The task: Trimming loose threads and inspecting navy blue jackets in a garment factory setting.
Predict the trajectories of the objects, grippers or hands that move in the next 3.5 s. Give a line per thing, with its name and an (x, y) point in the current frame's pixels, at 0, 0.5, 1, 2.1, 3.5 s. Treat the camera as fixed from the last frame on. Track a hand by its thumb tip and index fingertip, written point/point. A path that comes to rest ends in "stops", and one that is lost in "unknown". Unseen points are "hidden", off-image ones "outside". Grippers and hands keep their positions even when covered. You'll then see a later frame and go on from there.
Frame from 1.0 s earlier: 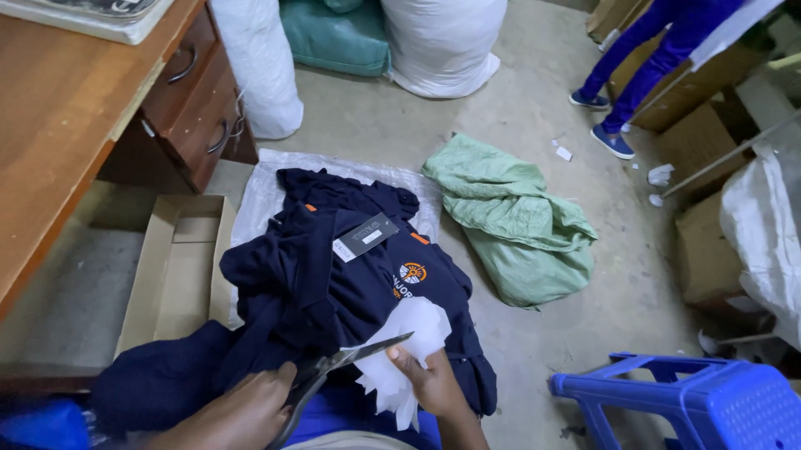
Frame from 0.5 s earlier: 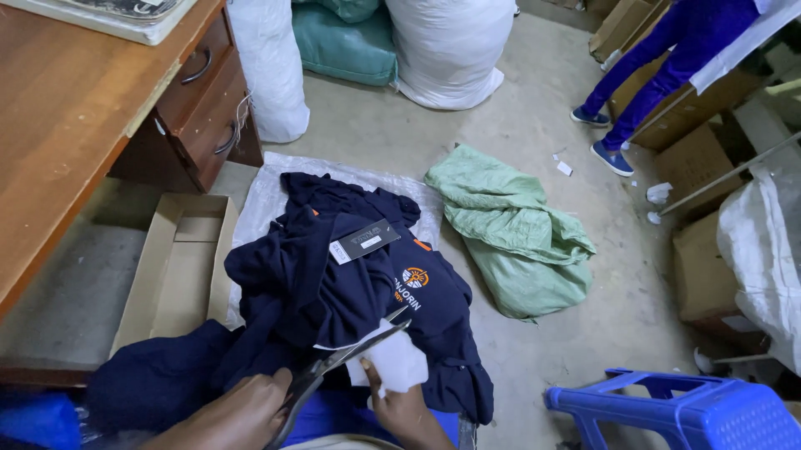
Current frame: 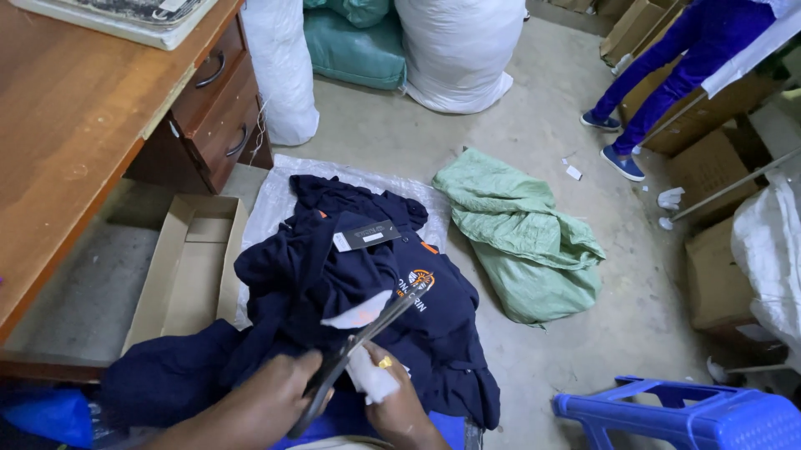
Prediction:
black-handled scissors: (349, 346) (293, 250) hidden (396, 252) (299, 285)
white backing sheet with jagged edges: (372, 376) (414, 392) (412, 402) (460, 345) (414, 355)
small white cut-out patch: (359, 312) (299, 264) hidden hidden hidden
navy jacket with orange logo: (379, 297) (379, 297) (392, 311) (399, 327) (384, 300)
left hand: (326, 391)/(313, 386) (310, 279)/(282, 268) unknown
right hand: (361, 377)/(353, 344) (434, 364)/(417, 353) (406, 369)/(424, 350) (441, 325)/(436, 297) (406, 341)/(408, 316)

